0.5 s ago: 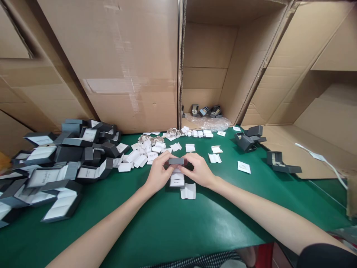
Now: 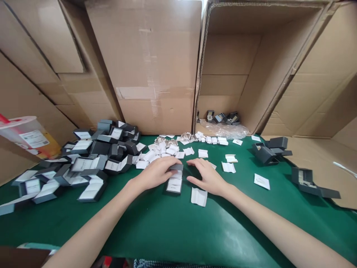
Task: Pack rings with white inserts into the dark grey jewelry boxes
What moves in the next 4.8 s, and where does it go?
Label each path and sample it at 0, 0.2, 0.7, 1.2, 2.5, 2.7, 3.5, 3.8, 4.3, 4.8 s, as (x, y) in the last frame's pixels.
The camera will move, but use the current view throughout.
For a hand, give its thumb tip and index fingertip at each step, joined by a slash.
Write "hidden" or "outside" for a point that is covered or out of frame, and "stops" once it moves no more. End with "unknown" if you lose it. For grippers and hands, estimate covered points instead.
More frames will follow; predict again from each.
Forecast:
dark grey jewelry box with white lining: (175, 179) (146, 180) (124, 177) stops
beige molded box liner: hidden hidden hidden hidden (153, 138) (143, 163) stops
left hand: (177, 171)/(182, 168) (146, 172)/(155, 160) (171, 197)/(177, 176) (177, 161)/(172, 147) (185, 173)/(187, 165) (185, 172)/(187, 165) stops
right hand: (190, 177)/(187, 164) (190, 178)/(188, 173) (190, 178)/(188, 174) (189, 176)/(188, 174) (153, 142)/(154, 138) (157, 139)/(157, 138) (168, 136)/(171, 139) (173, 140)/(174, 141) (165, 141)/(170, 143) unknown

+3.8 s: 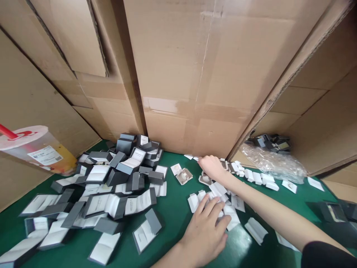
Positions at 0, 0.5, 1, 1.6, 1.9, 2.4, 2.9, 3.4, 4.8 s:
dark grey jewelry box: (248, 134) (248, 134) (248, 134) (248, 134) (248, 134) (248, 134) (305, 156) (344, 237) (255, 222)
flat white square card: (189, 156) (189, 156) (185, 160) (178, 166) stops
left hand: (230, 234)/(230, 219) (229, 236)/(230, 220) (229, 235)/(231, 220) (228, 233)/(233, 220) (226, 232)/(233, 220) (227, 231)/(234, 220) (226, 229)/(235, 220) (223, 227)/(234, 224) (216, 213)/(226, 207)
right hand: (202, 163)/(202, 164) (195, 168)/(201, 170) unknown

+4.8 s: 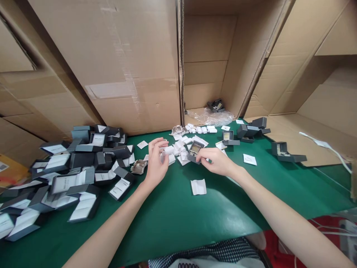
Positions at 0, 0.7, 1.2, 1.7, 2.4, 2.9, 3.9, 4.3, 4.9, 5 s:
dark grey jewelry box: (195, 152) (198, 139) (199, 139) (199, 139) (185, 159) (183, 160) (185, 162) stops
white folded insert: (202, 158) (202, 158) (202, 158) (205, 149) (197, 164) (192, 158) (188, 161) (184, 160) stops
left hand: (167, 155)/(169, 146) (173, 160)/(180, 158) (185, 171)/(193, 171) (180, 162)/(188, 158) (182, 156)/(185, 151) (181, 160)/(182, 151) (180, 160)/(181, 156) (179, 160)/(181, 154) stops
right hand: (204, 159)/(198, 164) (208, 148)/(202, 152) (206, 151)/(204, 154) (207, 143)/(202, 146) (198, 156)/(193, 159) (196, 154)/(197, 152) (193, 158)/(191, 164) (195, 160)/(186, 161) (200, 161)/(188, 161) (200, 161)/(189, 160)

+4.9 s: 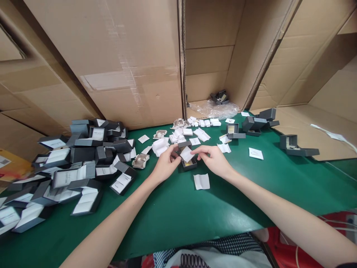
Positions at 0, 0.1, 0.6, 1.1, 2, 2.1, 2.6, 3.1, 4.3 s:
left hand: (180, 157)/(181, 147) (180, 157)/(182, 147) (181, 157)/(182, 147) (181, 156)/(182, 149) (183, 155)/(183, 150) (183, 155)/(183, 150) (183, 156)/(184, 150) (181, 158)/(184, 153) (183, 164)/(185, 152)
right hand: (203, 155)/(190, 155) (202, 154)/(191, 154) (203, 155)/(191, 154) (198, 157)/(188, 160) (193, 151)/(194, 154) (193, 152)/(193, 154) (194, 154)/(194, 156) (193, 155)/(193, 157) (187, 161)/(192, 165)

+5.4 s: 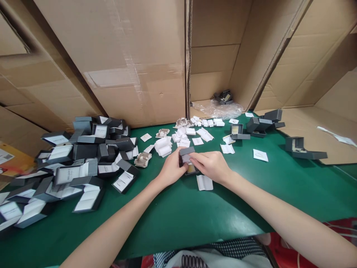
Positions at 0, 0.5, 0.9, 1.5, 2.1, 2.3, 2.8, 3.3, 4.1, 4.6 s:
dark grey jewelry box: (189, 162) (189, 161) (188, 161) (189, 162) (187, 162) (188, 161) (187, 161) (186, 161) (184, 156) (184, 155)
white folded insert: (197, 141) (197, 141) (197, 141) (197, 141) (197, 141) (197, 141) (197, 141) (197, 141) (202, 150) (207, 152)
left hand: (185, 164)/(190, 153) (186, 164)/(190, 154) (186, 164)/(191, 154) (186, 164)/(191, 154) (184, 164)/(189, 153) (185, 164)/(189, 153) (182, 158)/(187, 155) (181, 156)/(186, 153) (178, 156)/(181, 143) (179, 153)/(180, 140)
right hand: (195, 159)/(190, 159) (194, 158)/(191, 161) (195, 161)/(192, 164) (197, 161)/(191, 162) (198, 162)/(187, 163) (199, 163)/(191, 165) (198, 164)/(194, 169) (200, 163)/(193, 169) (203, 149)/(200, 147) (206, 145)/(201, 146)

